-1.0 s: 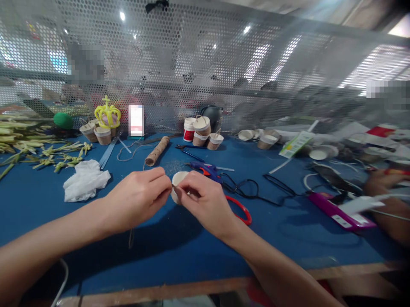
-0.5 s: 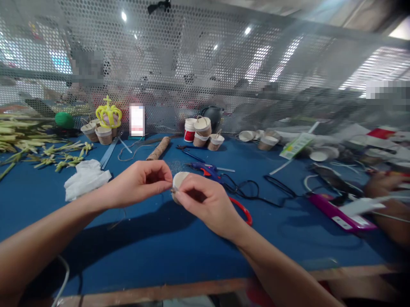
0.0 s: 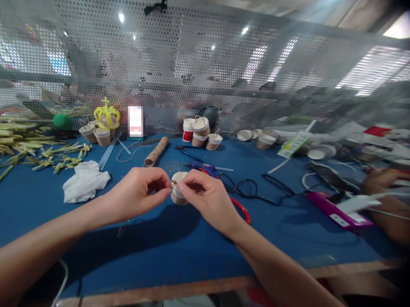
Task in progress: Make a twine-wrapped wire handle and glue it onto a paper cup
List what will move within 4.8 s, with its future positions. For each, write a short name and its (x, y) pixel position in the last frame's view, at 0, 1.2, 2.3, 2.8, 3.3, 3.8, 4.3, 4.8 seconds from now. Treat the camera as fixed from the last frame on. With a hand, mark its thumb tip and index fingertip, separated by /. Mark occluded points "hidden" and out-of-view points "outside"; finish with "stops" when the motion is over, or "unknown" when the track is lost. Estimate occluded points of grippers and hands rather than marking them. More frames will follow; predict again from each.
thin wire wrapped with twine: (174, 184) (175, 184) (173, 187) (169, 189) (169, 193) (175, 191) (166, 217) (166, 219)
left hand: (170, 191)/(168, 195) (174, 185)/(169, 190) (168, 186)/(168, 191) (171, 184)/(169, 187) (179, 182)/(172, 183) (175, 182)/(169, 184) (179, 201)/(172, 199) (179, 203)/(173, 202)
right hand: (178, 185)/(180, 192) (178, 186)/(181, 193) (176, 189)/(177, 199) (176, 190)/(177, 198) (178, 183)/(178, 188) (177, 188)/(173, 190) (179, 194)/(173, 190) (179, 198)/(177, 198)

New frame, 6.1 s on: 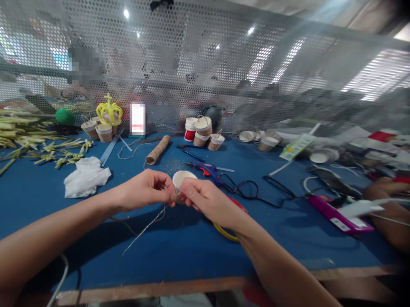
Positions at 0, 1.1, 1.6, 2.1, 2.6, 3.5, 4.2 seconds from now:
thin wire wrapped with twine: (161, 212) (162, 215) (164, 210) (170, 213) (168, 211) (172, 205) (178, 211)
left hand: (178, 198)/(173, 199) (175, 194)/(170, 197) (176, 196)/(170, 197) (183, 196)/(173, 196) (182, 194)/(172, 196) (180, 179)/(172, 183) (175, 175)/(172, 178)
right hand: (179, 182)/(182, 200) (176, 193)/(182, 196) (174, 187)/(183, 194) (178, 186)/(178, 190) (177, 183)/(182, 191) (175, 184)/(172, 191) (172, 188)/(173, 192)

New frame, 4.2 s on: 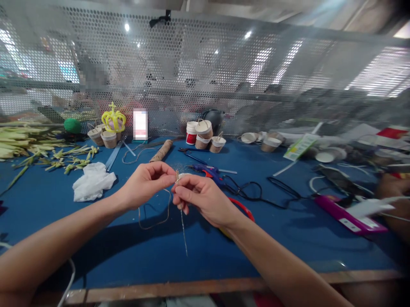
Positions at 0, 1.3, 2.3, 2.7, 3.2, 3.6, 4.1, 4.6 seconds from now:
right hand: (174, 189)/(175, 193) (175, 185)/(179, 187) (173, 185)/(176, 188) (176, 186)/(180, 189) (176, 182)/(179, 186) (176, 182)/(179, 186) (175, 185)/(179, 187) (176, 185)/(178, 190)

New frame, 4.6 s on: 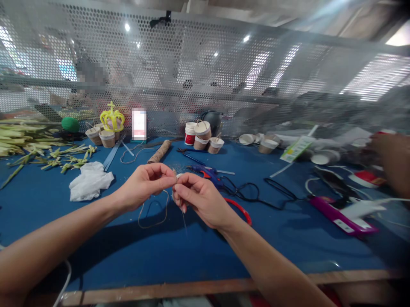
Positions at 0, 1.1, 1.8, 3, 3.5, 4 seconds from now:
right hand: (174, 185)/(177, 189) (173, 184)/(177, 189) (171, 188)/(174, 190) (169, 183)/(173, 185) (170, 185)/(173, 188) (166, 189)/(172, 191)

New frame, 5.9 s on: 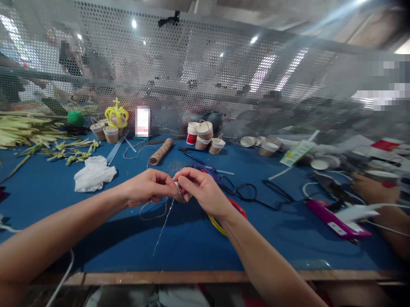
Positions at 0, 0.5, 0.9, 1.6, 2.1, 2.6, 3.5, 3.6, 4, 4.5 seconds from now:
thin wire wrapped with twine: (170, 209) (170, 209) (169, 210) (167, 208) (169, 210) (172, 203) (176, 202) (176, 202) (176, 204) (173, 207)
left hand: (180, 192)/(173, 193) (179, 192)/(174, 195) (181, 192)/(171, 195) (179, 193)/(172, 195) (179, 194)/(172, 198) (178, 181)/(171, 185) (175, 177)/(169, 177) (175, 176)/(169, 178) (177, 176)/(170, 177) (180, 186)/(172, 187)
right hand: (177, 178)/(176, 183) (178, 179)/(179, 186) (176, 179)/(181, 187) (175, 181)/(179, 187) (174, 180)/(182, 189) (173, 178)/(176, 188) (169, 184)/(176, 190) (169, 184)/(176, 190) (169, 184)/(176, 190) (179, 175)/(176, 175)

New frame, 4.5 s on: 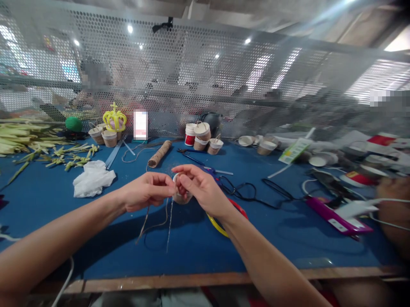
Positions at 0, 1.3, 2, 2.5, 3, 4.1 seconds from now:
thin wire wrapped with twine: (172, 209) (169, 213) (167, 214) (170, 209) (169, 209) (164, 206)
twine-wrapped paper cup: (181, 190) (181, 190) (181, 190) (181, 190) (183, 189) (169, 161)
left hand: (178, 188)/(170, 190) (178, 197)/(174, 199) (178, 196)/(170, 199) (178, 191)/(172, 195) (175, 188)/(168, 192) (170, 188)/(161, 191)
right hand: (177, 177)/(174, 177) (175, 182)/(179, 189) (173, 184)/(178, 191) (174, 181)/(175, 185) (182, 171)/(183, 174) (163, 161)/(168, 148)

